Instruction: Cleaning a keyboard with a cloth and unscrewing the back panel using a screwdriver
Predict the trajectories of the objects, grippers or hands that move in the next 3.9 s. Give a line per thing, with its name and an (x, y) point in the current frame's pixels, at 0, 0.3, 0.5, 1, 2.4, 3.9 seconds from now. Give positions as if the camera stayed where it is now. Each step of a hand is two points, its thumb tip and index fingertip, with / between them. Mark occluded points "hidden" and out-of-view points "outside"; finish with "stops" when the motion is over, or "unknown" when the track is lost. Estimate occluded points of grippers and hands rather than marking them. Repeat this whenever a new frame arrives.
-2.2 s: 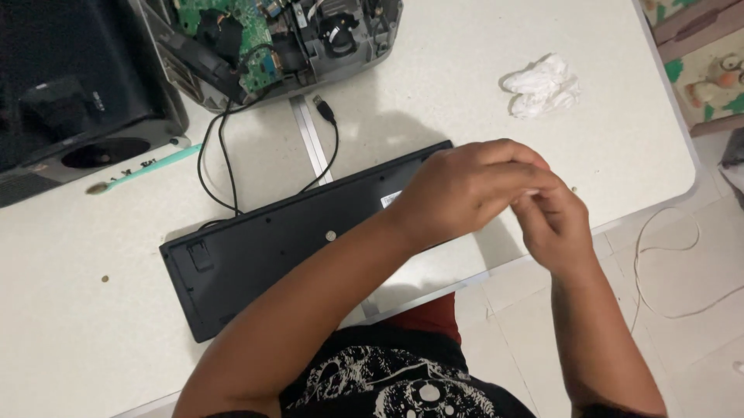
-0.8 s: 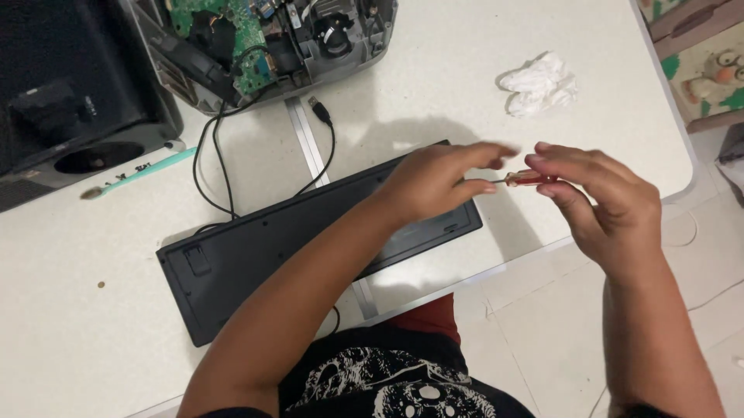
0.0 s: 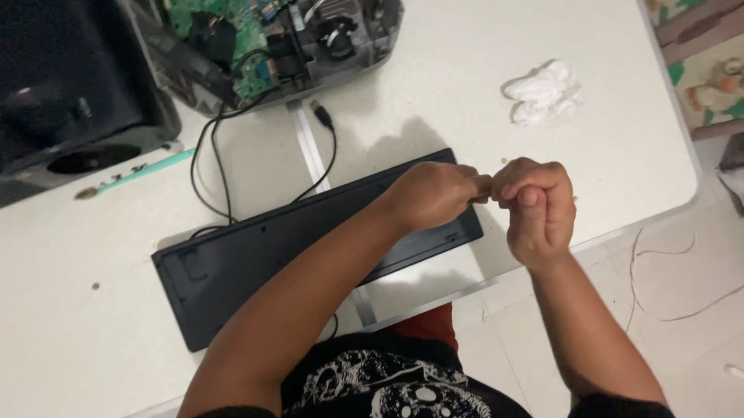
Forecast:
black wired keyboard: (317, 242) (317, 242) (317, 242) (317, 242) (336, 259) (344, 246)
red-handled screwdriver: (493, 188) (500, 192) (502, 199) (496, 195) (517, 194) (412, 227)
left hand: (474, 198)/(470, 202) (476, 192)/(479, 195) (479, 193)/(484, 196) (477, 196)/(478, 186) (155, 260)/(169, 239) (221, 278)/(204, 262)
right hand: (536, 190)/(508, 193) (533, 205)/(503, 172) (518, 207)/(501, 185) (508, 192)/(515, 170) (564, 205)/(539, 204) (458, 210)/(433, 222)

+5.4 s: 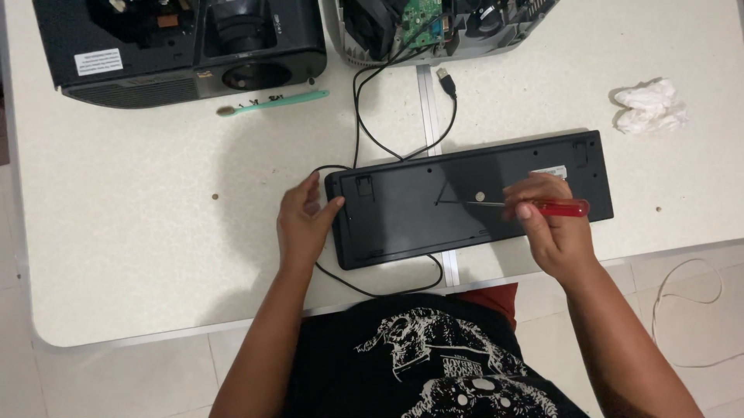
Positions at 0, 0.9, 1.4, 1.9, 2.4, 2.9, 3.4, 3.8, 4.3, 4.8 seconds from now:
red-handled screwdriver: (517, 206) (498, 213) (500, 214) (501, 231) (506, 230) (506, 228) (502, 224) stops
left hand: (343, 199)/(314, 175) (516, 230)/(532, 205) (514, 228)/(528, 205) (509, 244)/(518, 224) (514, 242)/(520, 223) (515, 239)/(522, 220) (511, 233)/(520, 218) (502, 221)/(513, 212) (507, 219)/(532, 211) (527, 243)/(539, 218)
right hand: (521, 201)/(512, 202) (472, 214)/(478, 207) (478, 213)/(473, 210) (471, 232)/(470, 217) (472, 235)/(473, 221) (470, 234)/(475, 224) (472, 231)/(474, 216) (497, 225)/(482, 206) (488, 214)/(509, 213) (484, 216)/(487, 214)

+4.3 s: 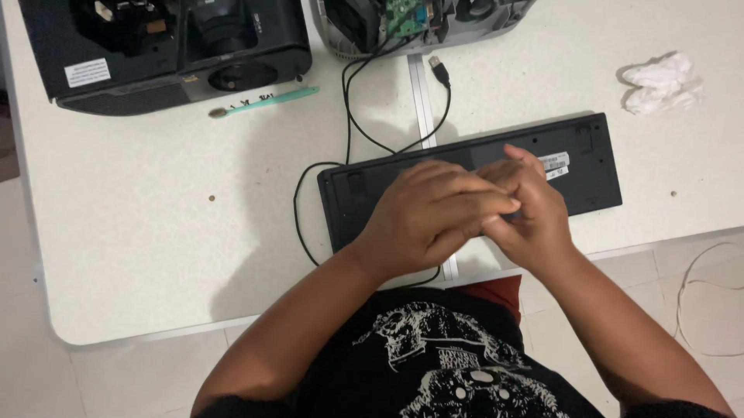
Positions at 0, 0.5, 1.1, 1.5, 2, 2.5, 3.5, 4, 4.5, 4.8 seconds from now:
red-handled screwdriver: (494, 215) (491, 215) (486, 210) (493, 206) (486, 203) (448, 202) (456, 209) (459, 210) (458, 212) (460, 205)
left hand: (487, 214)/(513, 205) (509, 239)/(521, 212) (473, 200)/(502, 204) (490, 207)/(513, 198) (481, 213)/(506, 182) (432, 202)/(442, 203) (427, 204)/(455, 195) (433, 205)/(436, 200) (435, 206)/(446, 199) (435, 203)/(445, 195)
right hand: (475, 208)/(497, 206) (473, 210)/(476, 207) (487, 214)/(473, 204) (481, 202)/(476, 191) (483, 209)/(469, 189) (487, 218)/(446, 201) (488, 219)/(455, 215) (464, 225)/(448, 205) (453, 228)/(456, 207) (490, 228)/(457, 194)

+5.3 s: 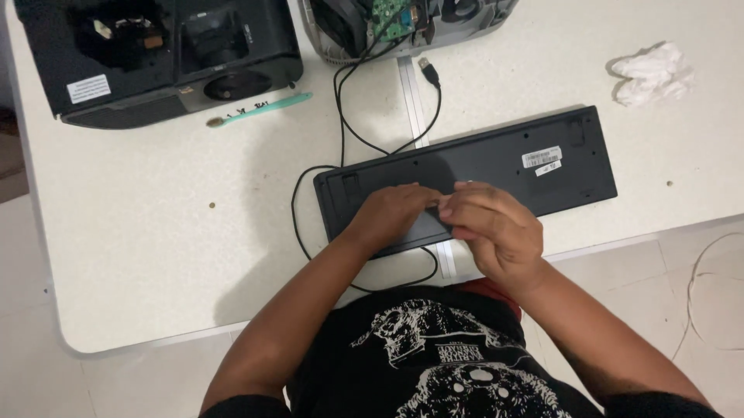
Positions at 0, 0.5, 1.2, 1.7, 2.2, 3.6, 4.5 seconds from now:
red-handled screwdriver: (445, 207) (456, 214) (478, 203) (479, 211) (460, 189) (455, 185) (225, 206)
left hand: (432, 207)/(442, 199) (426, 205)/(439, 200) (485, 224)/(487, 198) (471, 215)/(492, 201) (451, 199)/(481, 195) (472, 202)/(486, 170) (152, 216)/(153, 211)
right hand: (452, 225)/(443, 216) (458, 232)/(447, 218) (460, 213)/(463, 185) (455, 210)/(459, 193) (452, 204)/(446, 191) (442, 195)/(444, 196) (456, 197)/(447, 190)

